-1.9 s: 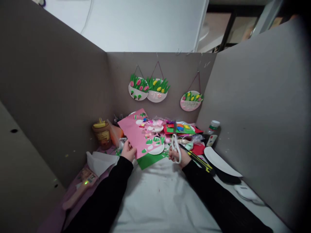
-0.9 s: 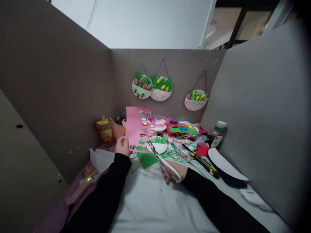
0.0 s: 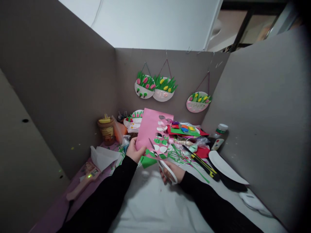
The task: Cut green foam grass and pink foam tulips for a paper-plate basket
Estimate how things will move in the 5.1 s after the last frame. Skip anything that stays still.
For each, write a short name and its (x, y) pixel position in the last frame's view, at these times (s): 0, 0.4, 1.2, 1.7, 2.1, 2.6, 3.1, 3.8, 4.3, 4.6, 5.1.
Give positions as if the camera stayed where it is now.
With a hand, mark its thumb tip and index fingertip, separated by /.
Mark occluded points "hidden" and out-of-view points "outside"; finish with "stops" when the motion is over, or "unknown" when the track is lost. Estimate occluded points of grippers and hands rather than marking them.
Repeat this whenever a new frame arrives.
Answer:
pink foam sheet with cut-outs: (152, 131) (152, 132) (152, 132) (152, 134) (153, 134) (154, 136) (155, 137) (146, 143) stops
left hand: (147, 146)/(141, 140) (148, 147)/(142, 142) (147, 147)/(142, 143) (146, 148)/(141, 142) (145, 149)/(141, 142) (145, 150)/(142, 143) (145, 151)/(142, 143) (146, 145)/(144, 142) (145, 146)/(144, 145) (145, 145)/(144, 146) (145, 147)/(144, 150)
right hand: (161, 173)/(159, 167) (161, 175)/(159, 168) (159, 174)/(161, 169) (161, 177)/(161, 169) (163, 178)/(159, 168) (166, 178)/(164, 172) (168, 178)/(166, 173) (162, 176)/(161, 170) (162, 176)/(161, 170) (163, 176)/(161, 169) (167, 177)/(163, 170)

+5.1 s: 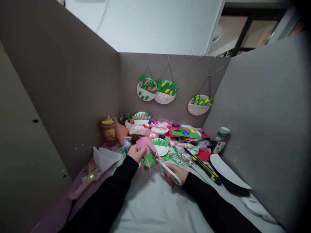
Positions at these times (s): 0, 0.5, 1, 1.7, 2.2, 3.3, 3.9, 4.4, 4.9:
pink foam sheet with cut-outs: (147, 146) (147, 146) (149, 148) (152, 147) (154, 147) (157, 139) (150, 144) (151, 148) (152, 150)
left hand: (147, 148)/(146, 151) (147, 148)/(146, 151) (148, 151)/(147, 154) (148, 150)/(147, 153) (148, 149)/(146, 153) (141, 140)/(141, 143) (147, 144)/(146, 155) (148, 145)/(145, 155) (147, 146)/(144, 156)

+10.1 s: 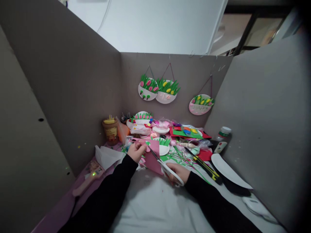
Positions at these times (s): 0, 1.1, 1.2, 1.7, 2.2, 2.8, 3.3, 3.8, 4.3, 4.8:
pink foam sheet with cut-outs: (152, 157) (153, 155) (153, 155) (152, 156) (153, 158) (152, 159) (152, 160) (152, 161) (152, 162) (152, 164)

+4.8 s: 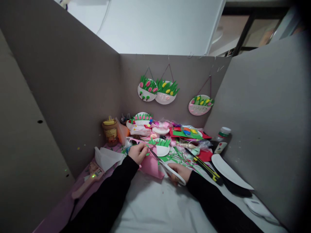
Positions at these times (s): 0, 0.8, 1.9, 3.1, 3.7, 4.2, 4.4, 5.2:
pink foam sheet with cut-outs: (152, 166) (152, 177) (152, 182) (158, 155) (162, 176) (145, 143) (138, 140) (148, 148)
white-handled scissors: (161, 162) (174, 153) (169, 153) (183, 148) (178, 151) (168, 154) (164, 158) (163, 160)
small pink foam tulip piece: (148, 150) (155, 154) (162, 160) (162, 160) (162, 160) (162, 160) (162, 160) hidden
thin green foam scrap strip: hidden hidden hidden (168, 194) (173, 207) stops
left hand: (147, 148)/(147, 153) (155, 156)/(158, 155) (154, 190)/(157, 181) (125, 135)/(132, 139) (157, 170)/(153, 169) (137, 138)/(136, 139) (132, 136)/(130, 136) (149, 146)/(144, 143)
right hand: (172, 180)/(170, 175) (167, 165)/(169, 161) (166, 156)/(170, 156) (175, 160)/(174, 154) (174, 162)/(174, 155) (169, 165)/(172, 163) (166, 169)/(167, 168) (167, 177)/(166, 170)

